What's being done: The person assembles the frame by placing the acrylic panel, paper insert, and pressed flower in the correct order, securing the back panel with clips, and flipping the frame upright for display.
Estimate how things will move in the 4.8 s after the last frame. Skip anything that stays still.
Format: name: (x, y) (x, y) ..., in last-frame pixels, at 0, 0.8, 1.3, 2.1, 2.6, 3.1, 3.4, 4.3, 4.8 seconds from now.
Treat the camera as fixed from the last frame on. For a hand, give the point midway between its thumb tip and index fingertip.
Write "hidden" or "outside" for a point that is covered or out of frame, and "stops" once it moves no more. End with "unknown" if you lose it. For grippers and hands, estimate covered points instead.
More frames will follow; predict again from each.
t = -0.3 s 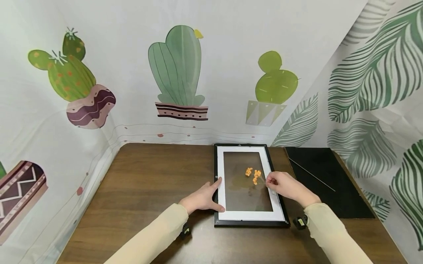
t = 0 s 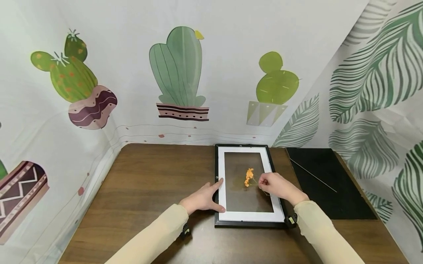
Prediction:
right hand: (261, 187) (259, 189) (259, 188) (264, 191) (264, 188) (264, 181) (267, 181) (292, 185) (329, 191)

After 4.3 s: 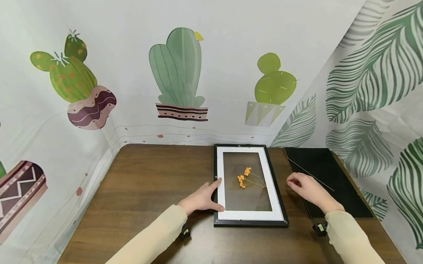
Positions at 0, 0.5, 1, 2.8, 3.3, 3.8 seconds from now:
black frame back panel with stand: (326, 181) (326, 181) (326, 181) (326, 186) (313, 192) (298, 200)
right hand: (290, 184) (326, 190) (355, 208) (363, 208) unknown

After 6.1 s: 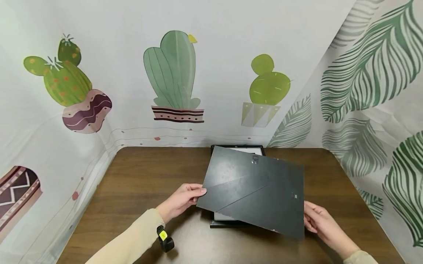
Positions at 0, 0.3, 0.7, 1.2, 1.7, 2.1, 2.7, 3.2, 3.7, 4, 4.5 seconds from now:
black frame back panel with stand: (254, 191) (256, 181) (254, 175) (254, 172) (250, 196) (250, 207) (245, 186) (245, 181) stops
left hand: (206, 194) (209, 190) (212, 190) (215, 201) (208, 181) (216, 203) (216, 191) (218, 186) (210, 179) (212, 181) (215, 184)
right hand: (302, 211) (284, 219) (275, 209) (283, 197) (294, 202) (290, 196) (276, 191) (274, 189) (272, 186) stops

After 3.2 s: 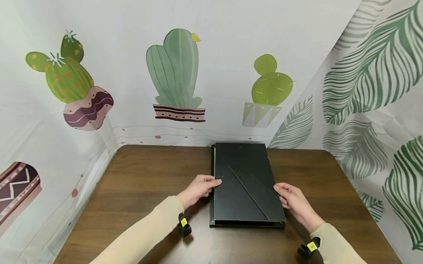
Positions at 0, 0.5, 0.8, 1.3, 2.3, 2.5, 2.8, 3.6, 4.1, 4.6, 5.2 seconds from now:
left hand: (219, 185) (210, 178) (213, 181) (215, 184) (215, 185) (215, 184) (214, 183) (214, 180) (214, 180) (217, 184) (216, 184)
right hand: (274, 189) (273, 187) (271, 186) (271, 188) (273, 190) (273, 190) (272, 190) (272, 192) (272, 192) (272, 192) (268, 198)

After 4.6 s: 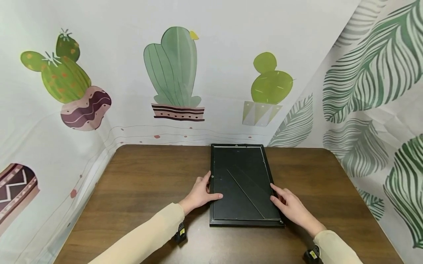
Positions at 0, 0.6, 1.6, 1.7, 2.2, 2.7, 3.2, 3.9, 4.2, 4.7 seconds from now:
left hand: (217, 184) (216, 184) (219, 189) (220, 190) (230, 199) (230, 199) (237, 180) (241, 184) stops
right hand: (272, 191) (269, 198) (278, 201) (278, 204) (273, 199) (276, 196) (278, 191) (281, 199) (279, 208) (277, 211)

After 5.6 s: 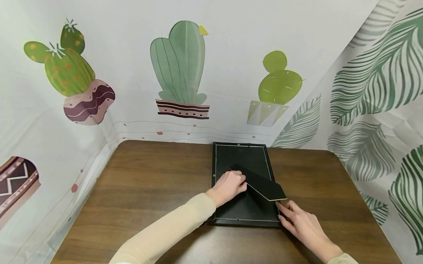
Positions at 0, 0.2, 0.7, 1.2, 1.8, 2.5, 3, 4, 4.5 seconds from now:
left hand: (243, 185) (243, 185) (243, 185) (244, 187) (245, 192) (220, 183) (224, 201) stops
right hand: (278, 210) (278, 210) (277, 209) (285, 203) (277, 198) stops

